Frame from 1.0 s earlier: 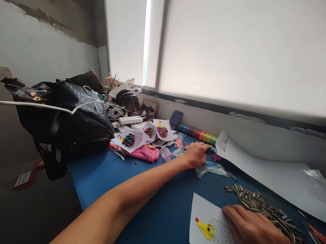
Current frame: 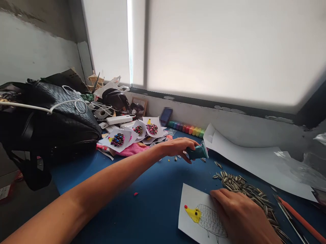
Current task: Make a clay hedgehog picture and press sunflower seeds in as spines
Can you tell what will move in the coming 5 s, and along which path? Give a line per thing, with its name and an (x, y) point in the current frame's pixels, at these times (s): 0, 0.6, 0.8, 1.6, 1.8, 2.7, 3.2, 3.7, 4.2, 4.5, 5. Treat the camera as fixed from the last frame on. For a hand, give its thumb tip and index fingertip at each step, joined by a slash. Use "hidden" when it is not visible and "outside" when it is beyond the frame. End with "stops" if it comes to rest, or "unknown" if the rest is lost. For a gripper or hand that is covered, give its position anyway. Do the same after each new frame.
small clear bag of teal clay: (198, 152) (210, 173) (210, 178) (211, 178) (209, 178) (218, 178) (217, 177) (218, 177) (215, 183) (221, 181) hidden
left hand: (197, 149)/(202, 152) (217, 180)/(214, 180) (213, 185)/(216, 182) (215, 183)/(219, 182) (214, 182)/(217, 181) (220, 178)/(209, 179) (211, 187)/(211, 194) (217, 190)/(210, 195) (209, 185)/(207, 191) (213, 192)/(207, 193) (213, 185)/(210, 192)
right hand: (217, 199)/(211, 205) (220, 181)/(217, 183) (218, 182)/(217, 182) (222, 181)/(221, 194) (219, 181)/(218, 192) (219, 184)/(224, 198) (210, 194)/(217, 205) (209, 193)/(216, 204) (214, 187)/(219, 205) (219, 192)/(227, 211) (217, 190)/(222, 207)

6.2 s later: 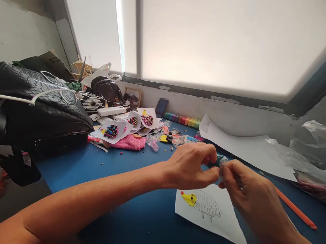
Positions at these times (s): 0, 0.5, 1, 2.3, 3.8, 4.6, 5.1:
small clear bag of teal clay: (219, 161) (208, 168) (204, 168) (206, 177) (198, 176) (204, 170) (205, 176)
lump of teal clay: hidden hidden hidden (221, 182) (222, 186) (226, 186) (225, 188)
left hand: (214, 170)/(213, 167) (209, 175)/(204, 173) (205, 177)/(205, 175) (221, 197)/(213, 186) (224, 176)/(213, 185) (223, 191)/(219, 180) (208, 183)/(207, 187)
right hand: (220, 170)/(226, 185) (215, 167)/(219, 181) (213, 179)/(210, 163) (221, 195)/(223, 197) (220, 194)/(218, 178) (226, 186)/(217, 179) (233, 181)/(216, 179)

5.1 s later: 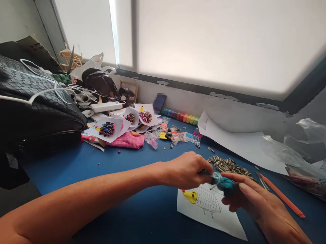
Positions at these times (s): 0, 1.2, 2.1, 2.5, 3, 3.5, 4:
small clear bag of teal clay: (211, 177) (196, 162) (191, 146) stops
lump of teal clay: (227, 186) (235, 182) (227, 178) (227, 182) (222, 180) (214, 180) (219, 186)
left hand: (211, 181)/(210, 186) (198, 158)/(196, 162) (199, 150)/(203, 143) (246, 185)/(237, 196) (241, 175)/(232, 183) (223, 193)/(219, 174) (227, 190)/(219, 189)
right hand: (237, 180)/(217, 177) (237, 181)/(220, 176) (231, 181)/(222, 173) (223, 188)/(219, 180) (225, 186)/(221, 182) (220, 184)/(213, 180) (220, 184)/(213, 185)

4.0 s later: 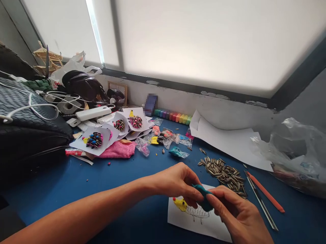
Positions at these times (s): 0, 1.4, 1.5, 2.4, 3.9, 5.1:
lump of teal clay: (204, 197) (210, 207) (211, 198) (209, 187) (208, 199) (218, 201)
left hand: (211, 204)/(204, 200) (219, 188)/(206, 204) (218, 183)/(206, 196) (214, 189)/(207, 190) (217, 212)/(206, 189) (220, 196)/(207, 191)
right hand: (205, 196)/(201, 194) (212, 195)/(206, 197) (217, 193)/(210, 181) (211, 193)/(210, 200) (213, 192)/(209, 196) (206, 201)/(206, 187)

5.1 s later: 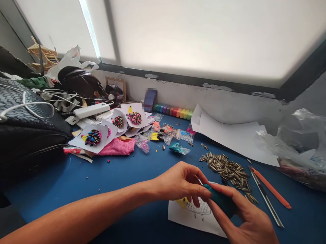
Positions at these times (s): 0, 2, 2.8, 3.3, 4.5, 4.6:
small clear bag of teal clay: (179, 148) (179, 148) (183, 149) (185, 141) (193, 154) (193, 154)
lump of teal clay: (220, 200) hidden (215, 181) (202, 164) hidden hidden
left hand: (223, 196)/(208, 189) (198, 174)/(208, 178) (189, 150)/(188, 149) (191, 145)/(190, 140) (196, 152)/(198, 152) (195, 152)/(198, 153)
right hand: (207, 200)/(207, 185) (219, 187)/(218, 207) (210, 179)/(207, 182) (201, 161)/(204, 167) unknown

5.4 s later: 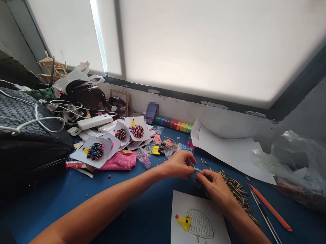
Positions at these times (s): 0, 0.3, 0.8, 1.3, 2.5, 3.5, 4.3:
small clear bag of teal clay: (194, 169) (194, 167) (192, 167) (192, 167) (189, 157) (177, 168) (177, 168)
lump of teal clay: hidden hidden (203, 171) (203, 174) (221, 201) (211, 218) (213, 215)
left hand: (191, 173)/(197, 167) (190, 168)/(194, 165) (190, 168)/(195, 166) (190, 171)/(197, 166) (191, 167)/(194, 168) (216, 211)/(214, 207) (222, 222)/(215, 210)
right hand: (190, 174)/(191, 172) (196, 169)/(196, 167) (197, 170)/(196, 166) (198, 171)/(196, 168) (222, 196)/(214, 180) (210, 220)/(204, 209) (217, 220)/(213, 215)

